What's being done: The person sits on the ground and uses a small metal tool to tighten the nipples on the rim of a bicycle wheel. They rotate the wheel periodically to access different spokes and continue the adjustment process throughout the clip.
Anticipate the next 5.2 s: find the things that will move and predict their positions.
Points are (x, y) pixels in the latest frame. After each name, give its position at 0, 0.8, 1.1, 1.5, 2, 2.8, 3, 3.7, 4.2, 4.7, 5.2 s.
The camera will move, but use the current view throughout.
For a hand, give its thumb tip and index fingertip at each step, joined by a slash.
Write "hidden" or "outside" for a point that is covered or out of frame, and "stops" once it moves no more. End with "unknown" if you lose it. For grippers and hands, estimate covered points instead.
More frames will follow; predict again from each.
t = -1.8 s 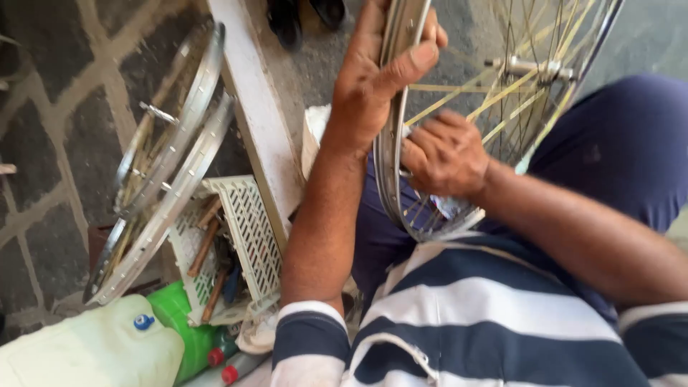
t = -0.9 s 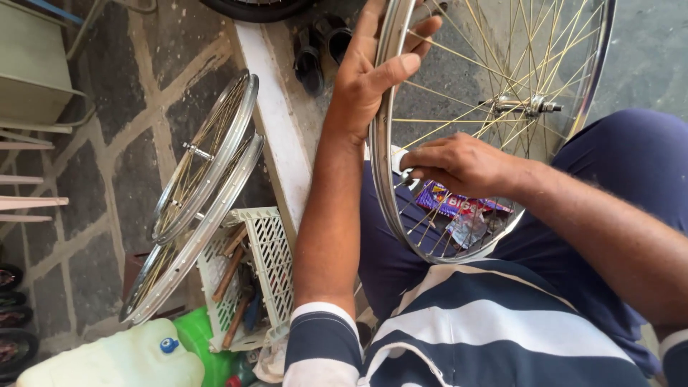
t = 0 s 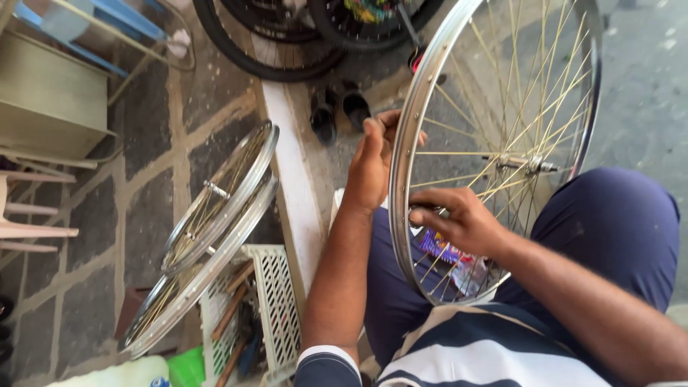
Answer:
silver bicycle wheel with gold spokes: (502, 156) (502, 159) (501, 159) (491, 160) (503, 153) (499, 163) (491, 159) (490, 161) (484, 166) stops
small round metal spoke wrench: (417, 215) (410, 221) (410, 221) (415, 222) (409, 229) stops
left hand: (365, 119)/(410, 113) (412, 133)/(405, 78) (413, 135)/(403, 82) (411, 138)/(402, 85) (412, 145)/(403, 91) (412, 150)/(403, 97) (409, 147)/(399, 98) (406, 155)/(395, 106) (408, 153)/(393, 108) (408, 153)/(405, 123) (408, 153)/(395, 114)
right hand: (414, 218)/(409, 201) (407, 225)/(405, 212) (411, 232)/(414, 210) (413, 230)/(410, 215) (406, 233)/(407, 216) (412, 246)/(407, 231) (407, 242)/(411, 228) (418, 251)/(411, 229) (417, 244)/(404, 222) (419, 252)/(421, 235) (416, 252)/(417, 234)

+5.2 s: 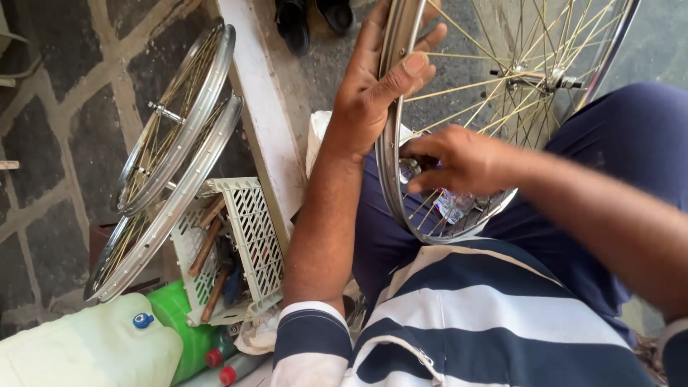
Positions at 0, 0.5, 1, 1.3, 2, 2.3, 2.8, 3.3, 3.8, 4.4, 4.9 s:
silver bicycle wheel with gold spokes: (516, 80) (531, 77) (534, 82) (524, 91) (541, 93) (539, 96) (548, 83) (551, 78) (553, 73) (558, 75) (542, 84)
small round metal spoke wrench: (410, 168) (405, 170) (409, 174) (427, 159) (419, 157) stops
left hand: (415, 62)/outside (429, 4)/outside (438, 35)/outside (431, 42)/outside (439, 73)/outside (448, 41)/outside (455, 32)/outside (448, 20)/outside (447, 54)/outside (453, 58)/outside (447, 60)/outside
right hand: (413, 192)/(414, 170) (421, 176)/(409, 164) (423, 185)/(408, 167) (438, 164)/(422, 159) (421, 170)/(415, 145) (422, 186)/(406, 145) (415, 168)/(418, 163) (406, 161)/(417, 146) (416, 180)/(420, 164) (417, 180)/(410, 159) (425, 185)/(430, 168)

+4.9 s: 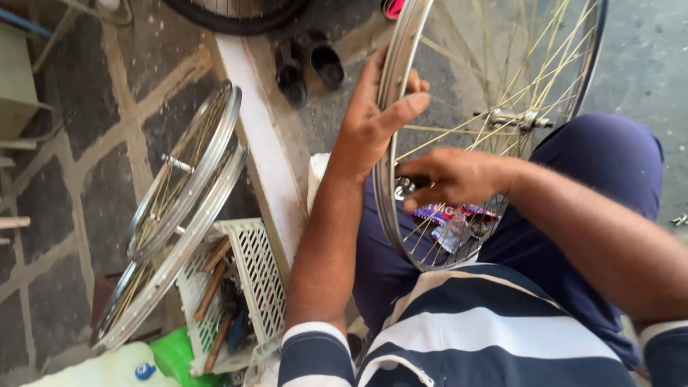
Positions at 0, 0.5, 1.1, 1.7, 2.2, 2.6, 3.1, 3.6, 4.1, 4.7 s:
silver bicycle wheel with gold spokes: (498, 116) (498, 112) (497, 113) (493, 116) (491, 113) (490, 113) (485, 110) (479, 113) (485, 110) (490, 110)
small round metal spoke wrench: (404, 187) (402, 185) (424, 141) (397, 156) (401, 165) (395, 161) (384, 159) (386, 161) (394, 164) (390, 165)
left hand: (418, 101)/(403, 43) (394, 78)/(400, 38) (349, 101)/(396, 69) (399, 52)/(408, 20) (410, 60)/(408, 29) (404, 63)/(402, 31) (393, 65)/(390, 35) (391, 68)/(391, 38) (396, 67)/(395, 40) (400, 70)/(398, 41)
right hand: (414, 208)/(418, 193) (404, 208)/(407, 188) (428, 159)/(429, 139) (406, 166)/(401, 154) (395, 164)/(397, 156) (390, 163)/(397, 152) (394, 174)/(392, 161) (390, 182)/(387, 157) (385, 169)/(389, 146) (388, 173)/(395, 164)

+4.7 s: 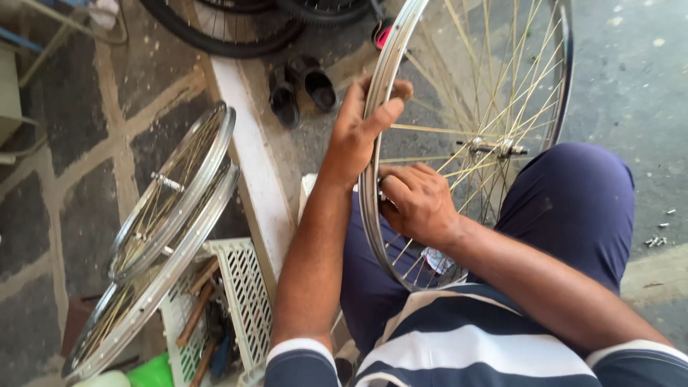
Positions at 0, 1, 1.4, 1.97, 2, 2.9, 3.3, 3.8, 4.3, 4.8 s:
silver bicycle wheel with gold spokes: (476, 140) (483, 146) (481, 146) (480, 148) (480, 149) (486, 136) (490, 143) (487, 147) (478, 137) (481, 142)
small round metal spoke wrench: (383, 189) (386, 196) (391, 191) (396, 200) (396, 199) (390, 196) (388, 193) (399, 197) (390, 159) (380, 165)
left hand: (394, 102)/(391, 75) (391, 91)/(396, 78) (389, 91)/(396, 74) (402, 98)/(410, 79) (402, 98)/(410, 80) (377, 86)/(401, 82) (364, 86)/(398, 75) (367, 103)/(389, 94) (353, 141)/(358, 114) (362, 71)/(376, 53)
right hand: (380, 197)/(388, 188) (387, 197)/(389, 186) (385, 195)/(390, 184) (399, 207)/(380, 198) (397, 207)/(379, 201) (393, 208)/(374, 195) (390, 189)/(382, 185) (404, 205)/(395, 190) (396, 177)/(391, 159) (376, 174)/(381, 171)

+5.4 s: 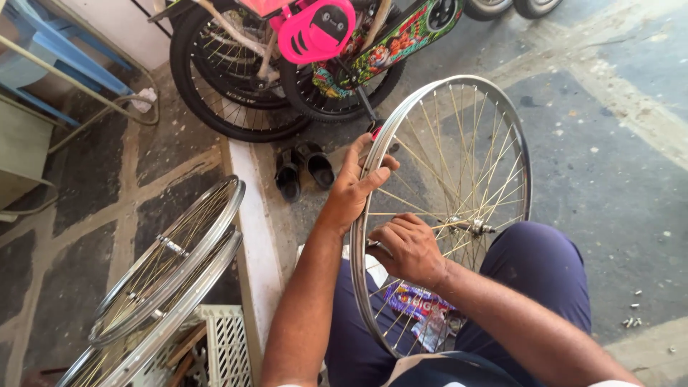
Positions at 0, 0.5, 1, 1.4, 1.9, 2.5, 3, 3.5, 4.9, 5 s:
left hand: (384, 172)/(371, 138) (384, 175)/(372, 141) (386, 178)/(373, 143) (389, 178)/(378, 143) (388, 179)/(378, 144) (384, 179)/(373, 144) (388, 182)/(378, 150) (353, 161)/(373, 147) (356, 178)/(370, 155) (356, 179)/(370, 155)
right hand: (367, 250)/(372, 238) (372, 265)/(376, 247) (375, 267)/(378, 248) (377, 267)/(373, 245) (379, 251)/(373, 244) (368, 245)/(373, 246) (377, 260)/(370, 256) (373, 264)/(371, 253) (384, 259)/(375, 248) (382, 257)/(373, 246)

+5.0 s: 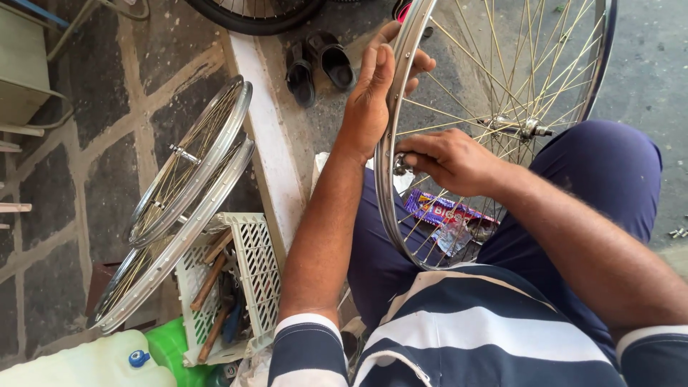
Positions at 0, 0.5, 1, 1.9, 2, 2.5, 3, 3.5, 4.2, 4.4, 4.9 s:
silver bicycle wheel with gold spokes: (503, 124) (491, 131) (465, 122) (463, 127) (461, 125) (457, 132) (472, 113) (470, 119) (472, 128) (468, 131) (465, 129)
small round metal spoke wrench: (401, 163) (414, 163) (419, 189) (396, 214) (397, 211) (375, 173) (380, 165) (377, 168) (383, 177) (385, 173) (384, 169)
left hand: (378, 56)/(397, 23) (389, 76)/(400, 53) (380, 150)/(356, 89) (386, 107)/(386, 86) (385, 133)/(360, 92) (383, 87)/(364, 59) (371, 70)/(362, 54) (371, 73)/(360, 57) (383, 76)/(367, 57) (381, 74)/(371, 66) (382, 80)/(372, 91)
right hand: (408, 162)/(397, 149) (420, 173)/(419, 159) (423, 205)/(423, 189) (402, 228)/(392, 206) (401, 225)/(396, 203) (382, 183)/(372, 160) (377, 182)/(378, 166) (381, 181)/(376, 170) (384, 179)/(365, 167) (381, 187)/(378, 161) (382, 180)/(387, 169)

